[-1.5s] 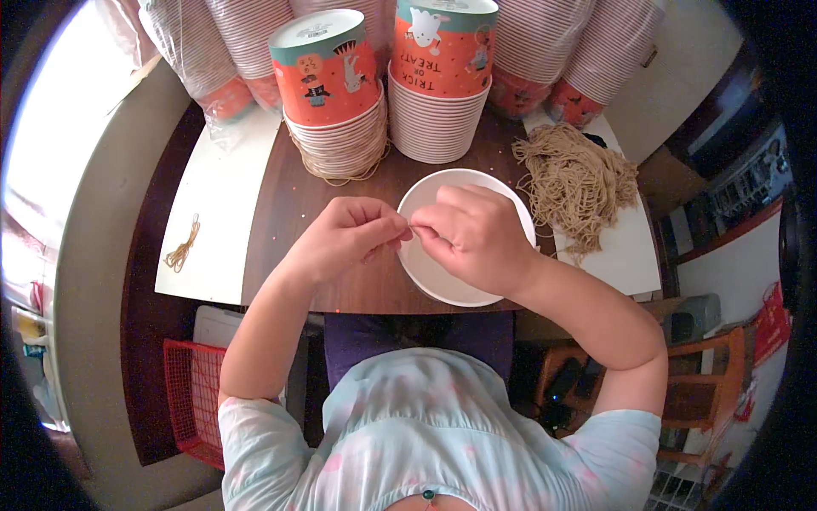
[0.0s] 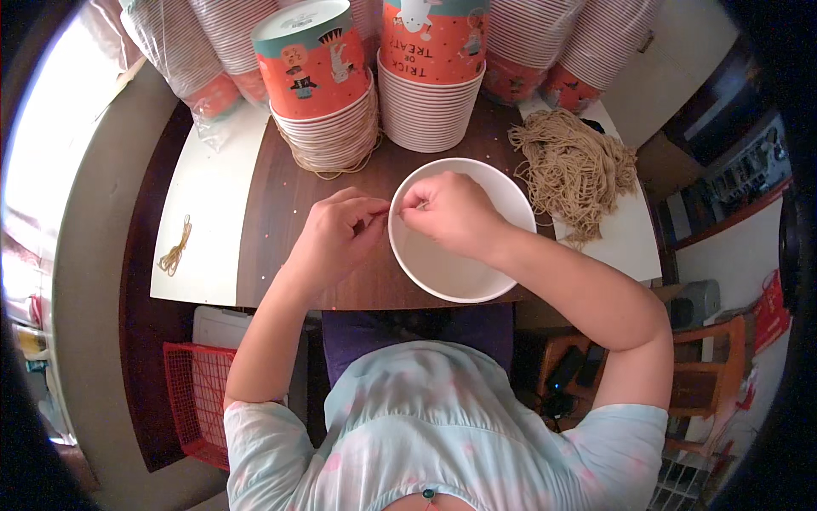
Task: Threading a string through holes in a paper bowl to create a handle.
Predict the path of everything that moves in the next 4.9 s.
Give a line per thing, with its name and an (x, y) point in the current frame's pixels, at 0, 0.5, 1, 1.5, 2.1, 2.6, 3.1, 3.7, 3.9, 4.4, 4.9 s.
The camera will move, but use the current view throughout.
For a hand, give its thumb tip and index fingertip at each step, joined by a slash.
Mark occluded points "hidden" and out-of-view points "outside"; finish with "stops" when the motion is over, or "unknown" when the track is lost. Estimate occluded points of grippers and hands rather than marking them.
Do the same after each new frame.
orange Halloween paper bowl: (461, 231) (468, 227) (457, 217) (454, 234) (445, 240) (382, 213) (360, 212) (374, 208) (374, 208) (349, 215) (362, 202)
piece of tan twine: (400, 212) (402, 228) (419, 265) (407, 265) (411, 291) (402, 279) (370, 285) (378, 278) (380, 278) (371, 277) (377, 267)
left hand: (381, 220)/(387, 207) (394, 239)/(390, 236) (375, 268)/(384, 272) (411, 285)/(417, 279) (384, 302)/(385, 293) (388, 286)/(386, 284) (367, 293)/(365, 292) (375, 294)/(373, 283) (379, 294)/(376, 280) (364, 291)/(363, 285) (371, 281)/(368, 276)
right hand: (408, 215)/(409, 218) (413, 236)/(413, 222) (460, 293)/(468, 264) (422, 239)/(429, 221) (422, 313)/(425, 307) (420, 290)/(415, 281) (392, 281)/(379, 281) (392, 273)/(380, 271) (392, 275)/(379, 271) (399, 264)/(382, 266) (399, 270)/(396, 265)

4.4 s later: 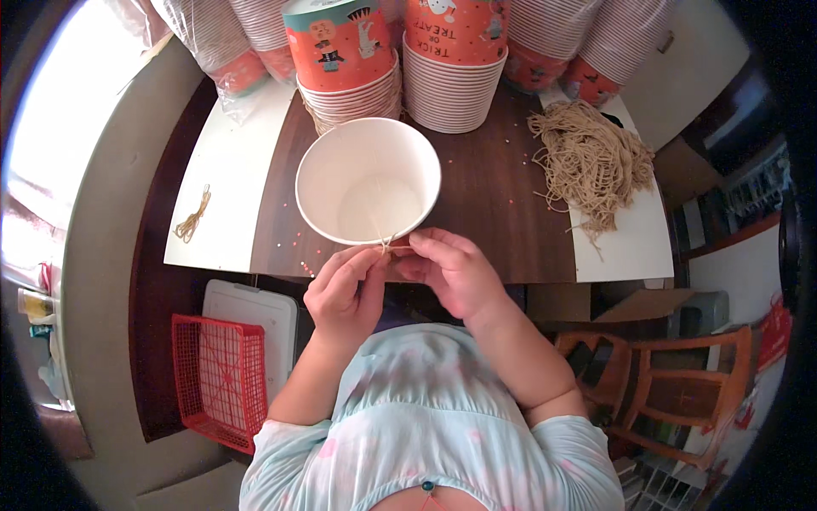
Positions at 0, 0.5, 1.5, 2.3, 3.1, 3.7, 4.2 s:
orange Halloween paper bowl: (369, 181) (383, 170) (406, 159) (264, 1) (339, 18) (327, 45) (327, 45)
orange Halloween paper bowl: (457, 27) (457, 27) (457, 27) (457, 27) (457, 27) outside hidden
piece of tan twine: (387, 244) (393, 236) (374, 203) hidden hidden hidden hidden
left hand: (379, 257)/(379, 250) (387, 246)/(385, 241) (321, 217)/(324, 230) (232, 43)/(212, 9) (341, 42)/(287, 21) (403, 92)/(349, 27) (466, 71)/(408, 24)
right hand: (415, 234)/(399, 236) (415, 241)/(413, 237) (398, 242)/(400, 221) (357, 14)/outside (348, 38)/outside (471, 7)/outside unknown

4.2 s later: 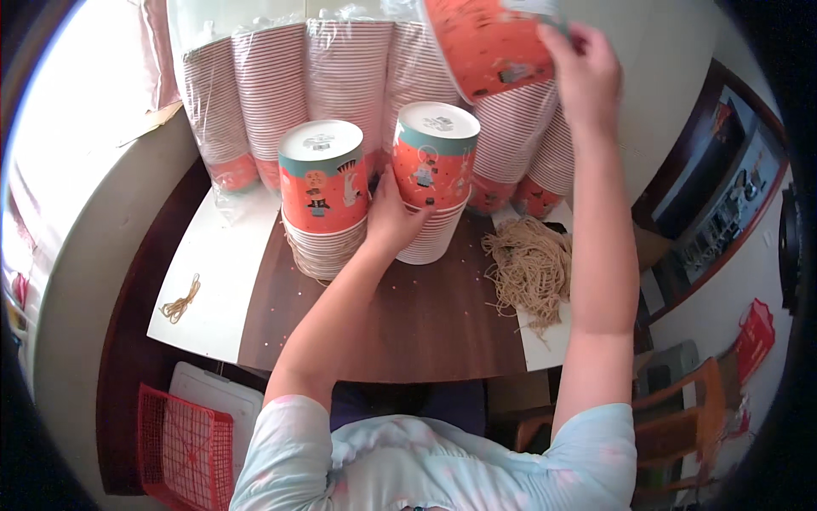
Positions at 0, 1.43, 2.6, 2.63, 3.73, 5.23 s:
orange Halloween paper bowl: (492, 38) (411, 314) (411, 314) (411, 314) (427, 339) (399, 287)
piece of tan twine: hidden (487, 296) (596, 113) (593, 119) (466, 304) (391, 328)
left hand: (430, 207)/(387, 163) (377, 294)/(384, 280) (400, 250)/(396, 228) (388, 252)/(384, 231) (369, 310)/(377, 306) (364, 336)/(370, 335)
right hand: (545, 35)/(554, 36) (493, 298)/(495, 294) (600, 85)/(597, 89) (620, 62)/(618, 71) (392, 311)/(395, 314) (410, 335)/(420, 329)

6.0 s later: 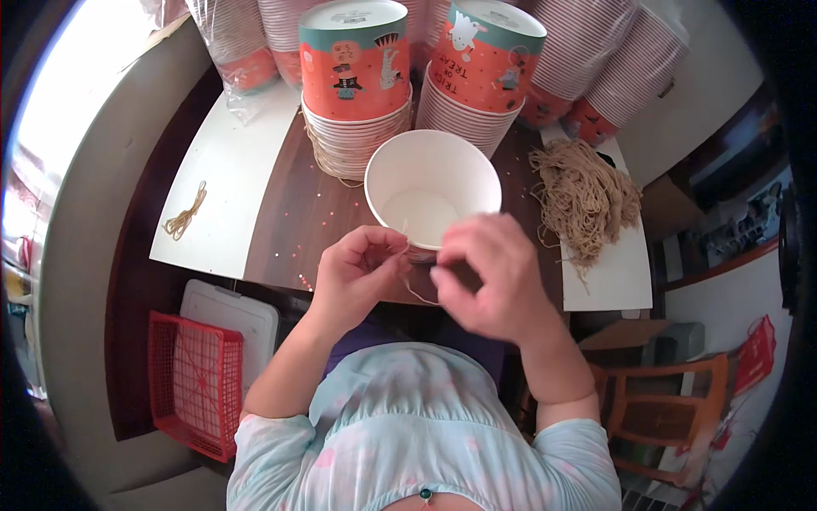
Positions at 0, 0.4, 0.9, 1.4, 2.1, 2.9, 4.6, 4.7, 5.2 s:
orange Halloween paper bowl: (433, 193) (431, 188) (425, 199) (408, 193) (408, 193) (410, 191) (409, 186) (409, 186) (390, 187)
piece of tan twine: (411, 284) (413, 292) (412, 266) (393, 256) (401, 254) stops
left hand: (400, 257)/(400, 241) (394, 259)/(392, 244) (395, 266)/(385, 252) (393, 262)/(382, 250) (394, 260)/(382, 252) (398, 258)/(382, 255) (402, 271)/(405, 255) (402, 271)/(406, 256) (388, 265)/(390, 257)
right hand: (447, 272)/(452, 256) (426, 248)/(414, 233) (431, 274)/(434, 268) (416, 275)/(429, 255) (446, 270)/(424, 249) (427, 271)/(425, 264) (420, 250)/(405, 251) (420, 250)/(406, 251) (427, 239)/(416, 243)

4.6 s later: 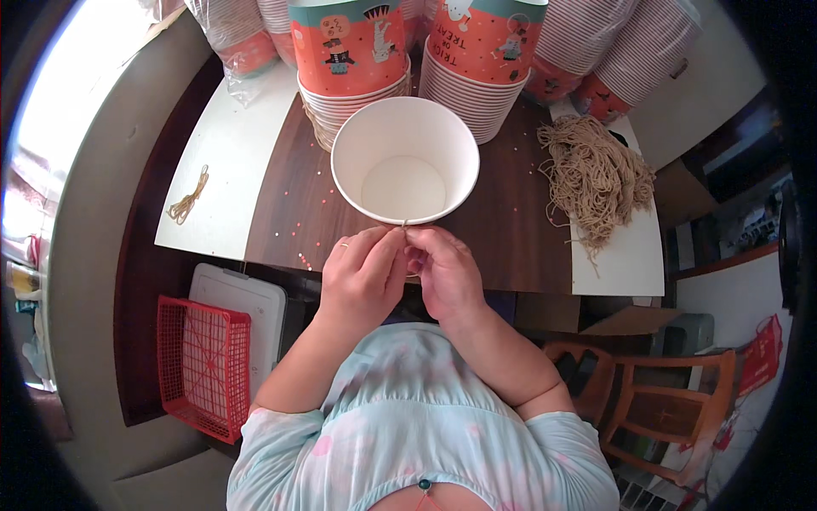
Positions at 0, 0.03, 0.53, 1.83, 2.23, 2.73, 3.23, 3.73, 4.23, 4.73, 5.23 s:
orange Halloween paper bowl: (405, 161) (405, 161) (385, 162) (438, 178) (457, 189) (457, 189) (457, 189) (435, 206) (436, 235) (438, 243) (436, 242)
piece of tan twine: (405, 227) (405, 227) (403, 231) (398, 256) (417, 238) (514, 184) (482, 208) (472, 166) (473, 188) (471, 193) (467, 192)
left hand: (398, 249)/(400, 232) (398, 249)/(400, 233) (383, 243)/(384, 235) (307, 280)/(309, 282) (408, 166)/(395, 190) (387, 175)/(387, 197) (412, 146)/(413, 151) (381, 164)/(398, 150) (400, 179)/(426, 160) (406, 178)/(416, 175) (422, 183)/(413, 171)
right hand: (417, 227)/(402, 229) (417, 227)/(403, 228) (425, 215)/(414, 220) (492, 230)/(494, 226) (440, 217)/(411, 153) (495, 163)/(496, 157) (425, 146)/(420, 145) (480, 165)/(483, 162) (486, 182)/(486, 180) (481, 191)/(482, 188) (479, 192)/(479, 188)

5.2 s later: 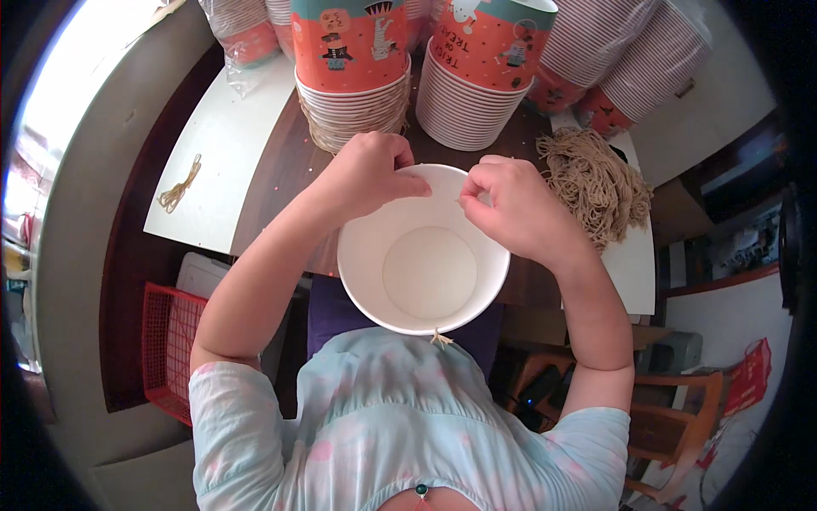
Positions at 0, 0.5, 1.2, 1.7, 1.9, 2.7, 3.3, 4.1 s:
orange Halloween paper bowl: (424, 249) (452, 230) (456, 239) (466, 234) (467, 234) (470, 201) (465, 206) (439, 220)
piece of tan twine: (460, 201) (454, 173) (450, 172) (420, 186) (419, 186) (425, 227) (430, 237) (399, 266)
left hand: (414, 188)/(406, 175) (393, 192)/(396, 184) (400, 196)/(404, 182) (387, 187)/(406, 183) (388, 183)/(405, 182) (396, 232)/(394, 231) (414, 244)/(424, 241) (375, 276)/(375, 274)
right hand: (472, 201)/(473, 197) (466, 176)/(469, 169) (455, 173)/(459, 167) (429, 189)/(430, 195) (430, 188)/(431, 195) (446, 272)/(444, 220) (426, 244)/(431, 227) (402, 306)/(404, 304)

